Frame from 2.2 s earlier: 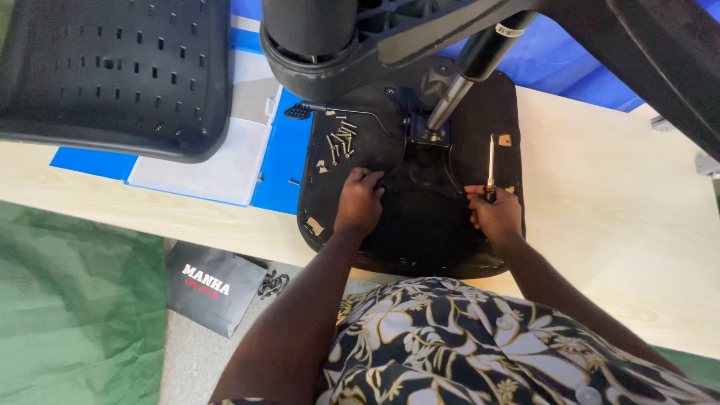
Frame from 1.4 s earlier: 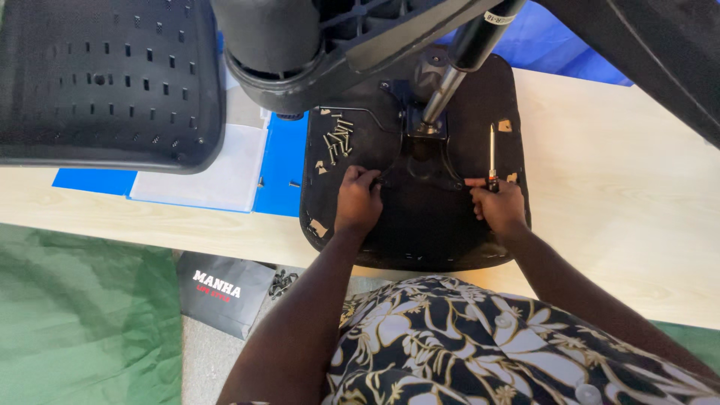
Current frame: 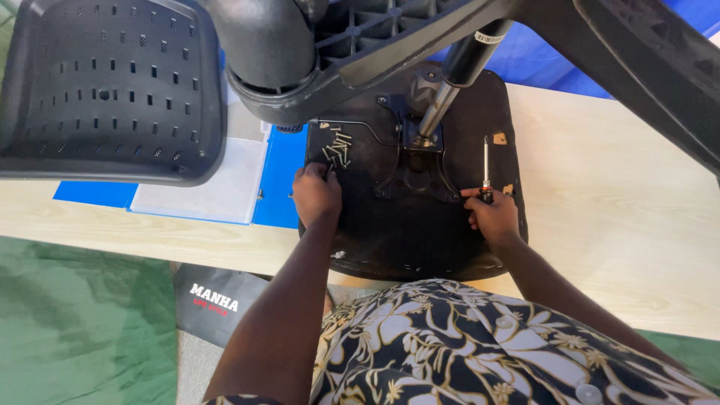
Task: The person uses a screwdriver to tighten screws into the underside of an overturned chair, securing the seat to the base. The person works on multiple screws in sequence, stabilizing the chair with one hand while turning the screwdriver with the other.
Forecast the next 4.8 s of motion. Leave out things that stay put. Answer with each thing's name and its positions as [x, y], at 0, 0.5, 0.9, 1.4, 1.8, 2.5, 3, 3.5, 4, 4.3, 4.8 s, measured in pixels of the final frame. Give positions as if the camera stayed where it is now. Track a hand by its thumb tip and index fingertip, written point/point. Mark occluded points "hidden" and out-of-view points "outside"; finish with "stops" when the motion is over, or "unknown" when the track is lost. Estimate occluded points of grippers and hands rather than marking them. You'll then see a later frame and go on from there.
screwdriver with red and black handle: [486, 188] [493, 186] [439, 187] [430, 191] [437, 185] [438, 166] [414, 164] [412, 163] stops
left hand: [332, 172]/[323, 169] [361, 177]/[354, 175] [385, 184]/[378, 188] [386, 187]/[378, 189] [387, 196]/[381, 189] stops
right hand: [469, 204]/[463, 197] [475, 197]/[473, 187] [422, 204]/[420, 200] [416, 212]/[416, 206] [439, 222]/[429, 193] [449, 160]/[458, 130] [419, 158]/[426, 117] [418, 154]/[425, 109] [416, 157]/[424, 114] [418, 156]/[426, 112] [406, 163]/[415, 116]

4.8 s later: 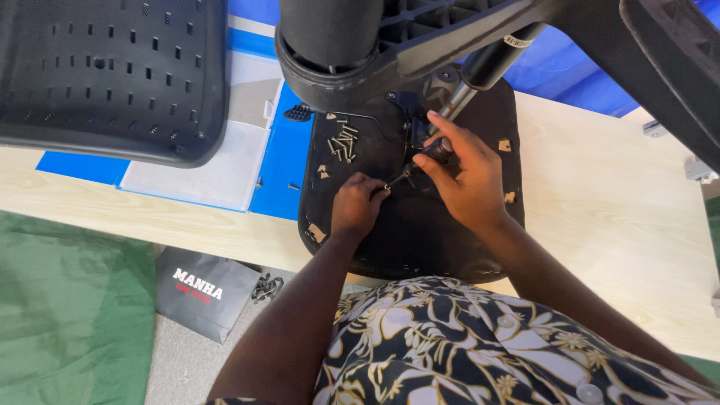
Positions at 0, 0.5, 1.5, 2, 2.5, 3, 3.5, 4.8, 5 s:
screwdriver with red and black handle: [419, 162] [410, 164] [412, 159] [408, 154] [407, 153] [404, 160] stops
right hand: [416, 161]/[430, 114] [421, 153]/[417, 126] [422, 139]/[415, 113] [424, 131]/[407, 114] [420, 132]/[408, 113] [407, 138]/[403, 116] [420, 135]/[415, 119] [427, 146]/[412, 128] [412, 145]/[406, 122]

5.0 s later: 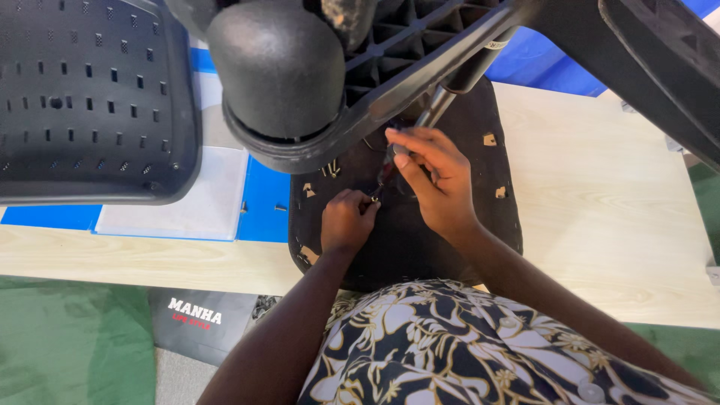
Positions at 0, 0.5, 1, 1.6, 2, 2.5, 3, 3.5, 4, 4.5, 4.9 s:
right hand: [398, 156]/[390, 133] [396, 160]/[391, 137] [397, 162]/[391, 142] [403, 159]/[387, 137] [395, 168]/[389, 145] [399, 163]/[394, 140] [409, 160]/[396, 137] stops

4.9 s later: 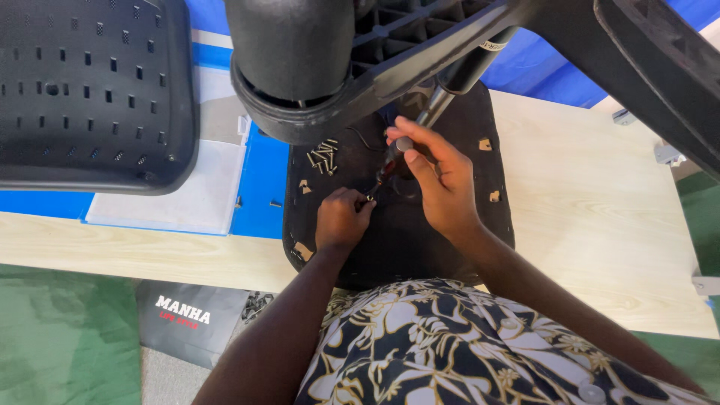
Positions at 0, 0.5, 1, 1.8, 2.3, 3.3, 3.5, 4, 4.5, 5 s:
screwdriver with red and black handle: [387, 169] [389, 169] [386, 172] [394, 165] [404, 162] [397, 161] [392, 162] [398, 158] [394, 163] [395, 166]
right hand: [410, 156]/[403, 128] [404, 153]/[396, 126] [396, 159]/[390, 134] [403, 159]/[399, 131] [412, 157]/[405, 132] [411, 140]/[400, 116] [398, 150]/[393, 127] [413, 145]/[404, 122] [412, 151]/[401, 129] [406, 160]/[405, 130]

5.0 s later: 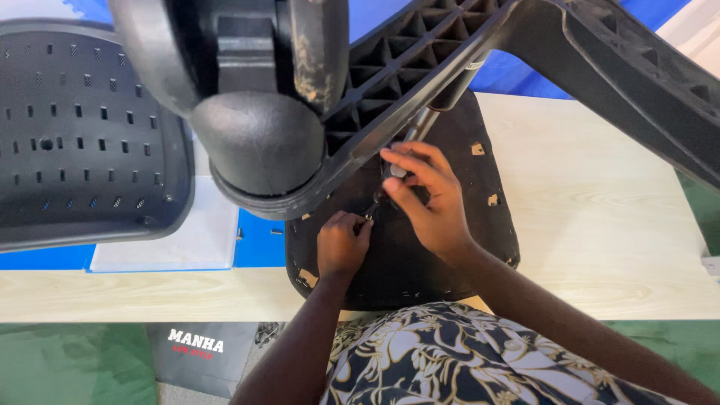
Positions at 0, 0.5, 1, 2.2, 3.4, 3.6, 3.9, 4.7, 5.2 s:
right hand: [393, 185]/[388, 157] [396, 178]/[387, 155] [406, 172]/[390, 155] [378, 191]/[370, 166] [397, 179]/[379, 158] [382, 189]/[375, 164] [398, 178]/[379, 159] [386, 184]/[375, 164] [385, 185]/[376, 164]

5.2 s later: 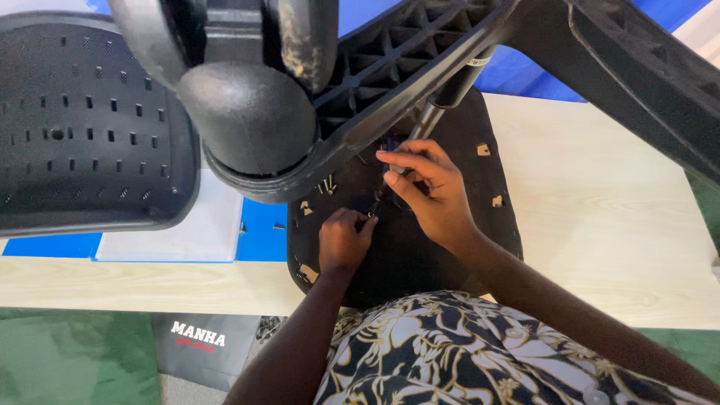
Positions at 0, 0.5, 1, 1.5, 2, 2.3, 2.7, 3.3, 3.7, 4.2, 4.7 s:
right hand: [390, 178]/[381, 156] [392, 179]/[382, 159] [399, 173]/[382, 156] [404, 177]/[388, 156] [405, 177]/[386, 164] [400, 176]/[386, 158] [388, 185]/[382, 164] [404, 182]/[389, 162] [400, 179]/[385, 160] [398, 174]/[384, 153] [387, 179]/[379, 154]

